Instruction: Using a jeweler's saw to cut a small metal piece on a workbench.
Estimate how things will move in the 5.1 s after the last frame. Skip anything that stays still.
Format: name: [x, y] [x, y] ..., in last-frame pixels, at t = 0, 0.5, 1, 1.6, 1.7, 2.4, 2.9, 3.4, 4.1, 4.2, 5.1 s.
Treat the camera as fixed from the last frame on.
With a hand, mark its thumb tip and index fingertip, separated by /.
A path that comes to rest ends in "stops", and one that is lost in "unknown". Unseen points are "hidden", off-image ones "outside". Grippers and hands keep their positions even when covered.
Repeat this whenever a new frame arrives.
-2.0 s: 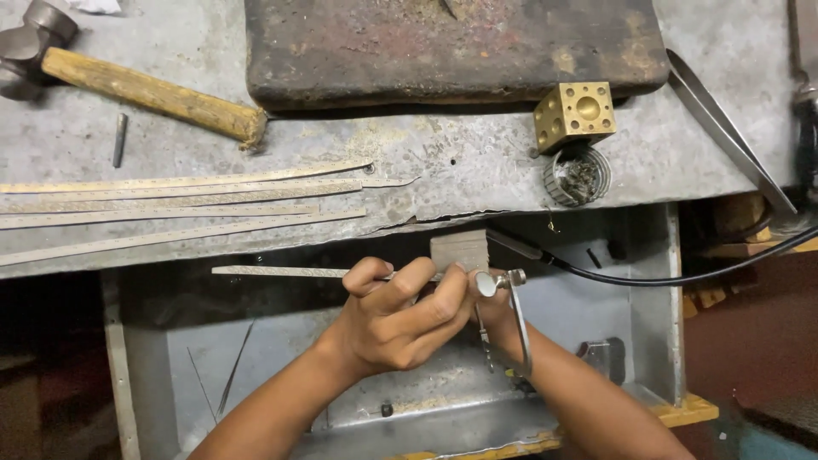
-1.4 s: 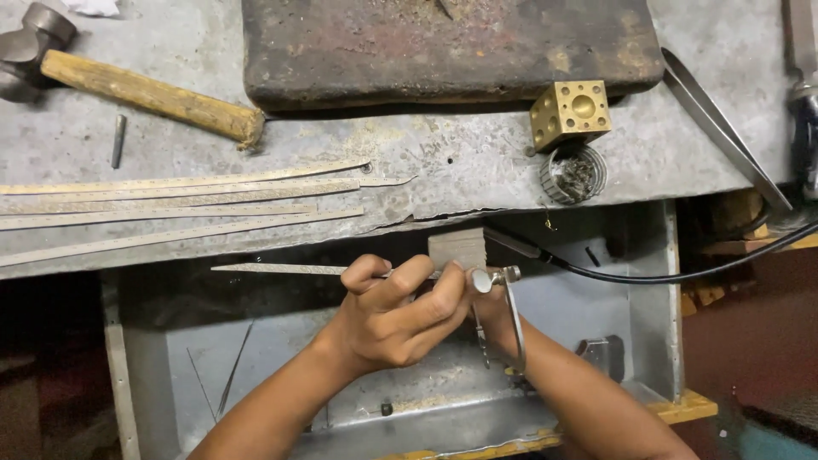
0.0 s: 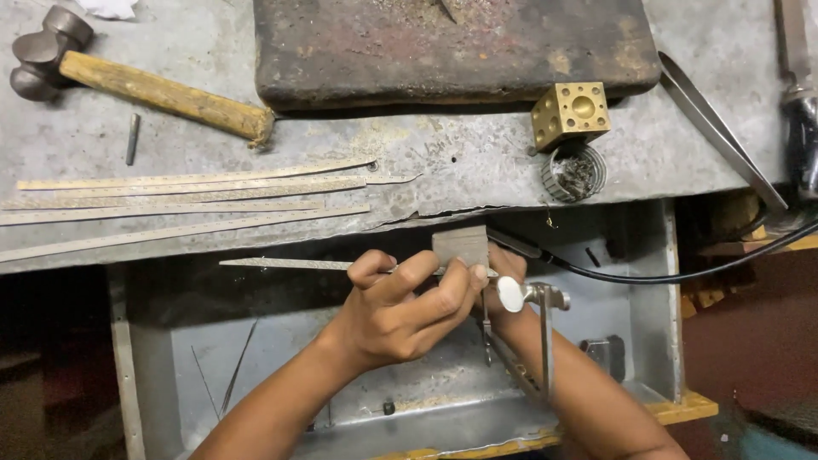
jeweler's saw: [546, 319] [538, 311] [514, 298] [531, 301] [550, 304] [527, 289] [537, 287] [555, 287] [555, 298] [546, 299] [582, 304]
thin patterned metal strip: [346, 266] [347, 264] [346, 265] [347, 265] [348, 261] [348, 261] [349, 260] [348, 252] [430, 272] stops
left hand: [470, 273]/[475, 283] [471, 273]/[476, 280] [471, 279]/[473, 283] [472, 279]/[475, 282] [473, 280]/[478, 281] [476, 277]/[477, 281] [476, 275]/[476, 281] [477, 276]/[479, 282] [455, 283]/[468, 290] [443, 283]/[471, 290] [463, 276]/[475, 284]
right hand: [482, 282]/[488, 290] [482, 283]/[488, 291] [480, 283]/[486, 292] [477, 286]/[485, 294] [478, 286]/[485, 294] [477, 287]/[484, 295] [478, 289]/[485, 298] [459, 283]/[469, 294] [452, 277]/[471, 290] [452, 277]/[471, 291] [460, 271]/[467, 287]

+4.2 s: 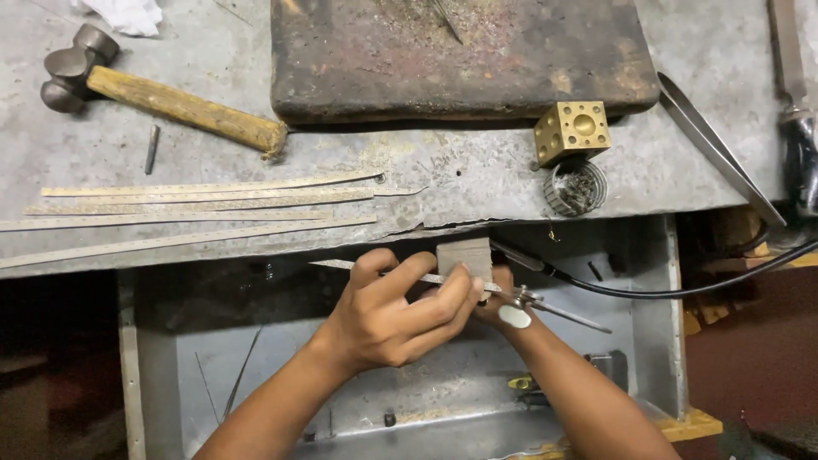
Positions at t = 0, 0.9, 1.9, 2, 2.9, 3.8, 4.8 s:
jeweler's saw: [547, 308] [582, 313] [549, 306] [568, 322] [579, 320] [552, 314] [570, 326]
left hand: [445, 286]/[473, 295] [465, 280]/[476, 289] [472, 279]/[480, 290] [471, 280]/[479, 292] [474, 281]/[479, 290] [476, 282]/[479, 287] [469, 285]/[484, 287]
right hand: [454, 284]/[472, 298] [461, 278]/[468, 294] [460, 270]/[474, 286] [461, 271]/[475, 287] [453, 278]/[472, 295] [466, 299]/[478, 287] [478, 293]/[486, 277]

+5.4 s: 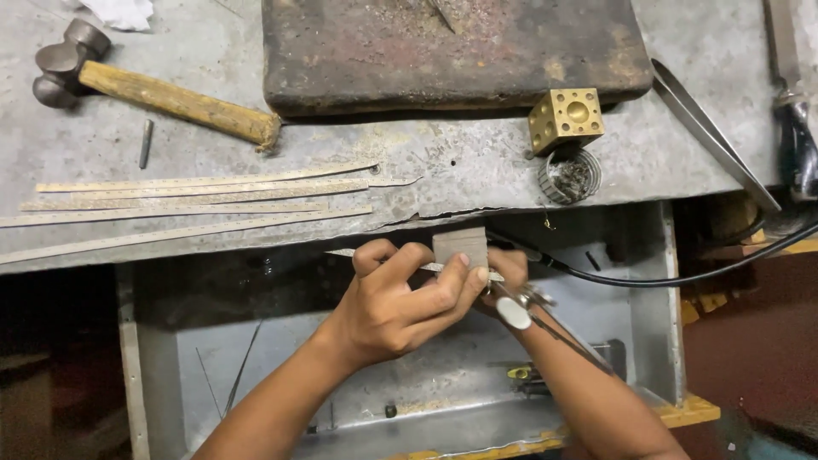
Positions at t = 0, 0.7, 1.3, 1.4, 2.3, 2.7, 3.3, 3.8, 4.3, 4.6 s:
jeweler's saw: [552, 316] [562, 313] [554, 308] [535, 290] [580, 300] [565, 290] [565, 311] [538, 299] [543, 305] [548, 306]
right hand: [467, 272]/[477, 269] [462, 278]/[473, 281] [466, 271]/[477, 278] [464, 263]/[475, 272] [466, 269]/[474, 287] [451, 271]/[465, 282] [462, 277]/[474, 288] [457, 275]/[476, 282] stops

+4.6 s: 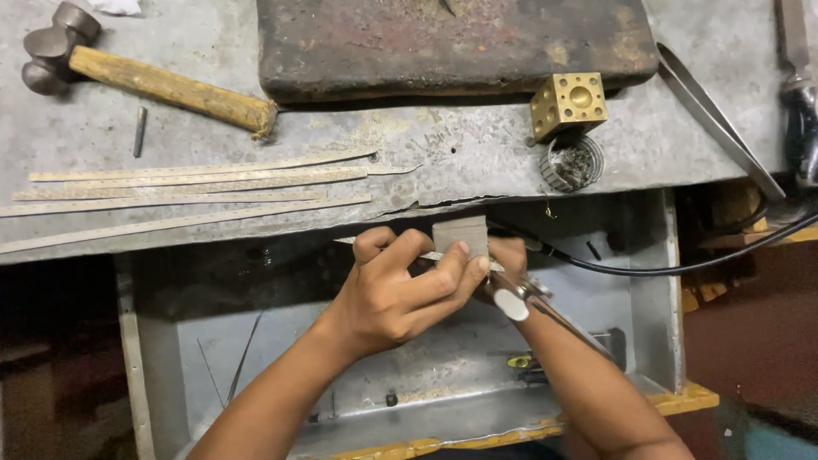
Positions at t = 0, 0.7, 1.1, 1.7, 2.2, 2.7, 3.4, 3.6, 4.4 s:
jeweler's saw: [547, 304] [574, 291] [536, 295] [524, 290] [536, 320] [519, 298] [536, 316] [511, 296] [530, 289]
thin patterned metal strip: [431, 256] [431, 261] [432, 260] [432, 263] [433, 259] [432, 263] [432, 262] [349, 258] [351, 265]
right hand: [465, 272]/[474, 275] [457, 269]/[477, 285] [456, 272]/[474, 275] [458, 267]/[474, 273] [470, 264]/[483, 265] [478, 252]/[479, 261] [470, 268]/[483, 267] [472, 263]/[480, 265] [472, 256]/[486, 255]

